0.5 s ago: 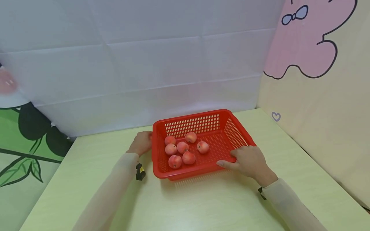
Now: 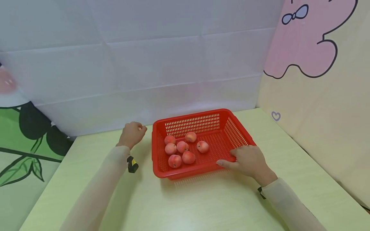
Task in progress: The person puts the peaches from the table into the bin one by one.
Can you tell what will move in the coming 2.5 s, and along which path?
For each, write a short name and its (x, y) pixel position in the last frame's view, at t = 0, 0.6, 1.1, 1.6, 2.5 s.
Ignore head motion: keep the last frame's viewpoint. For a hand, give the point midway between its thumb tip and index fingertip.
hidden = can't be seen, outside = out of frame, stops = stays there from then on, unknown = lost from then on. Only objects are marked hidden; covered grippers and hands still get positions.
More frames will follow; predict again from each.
small pink-orange peach: hidden (146, 119) (171, 117) (197, 132) hidden
left hand: (136, 131) (144, 121) (170, 119) (196, 133) unknown

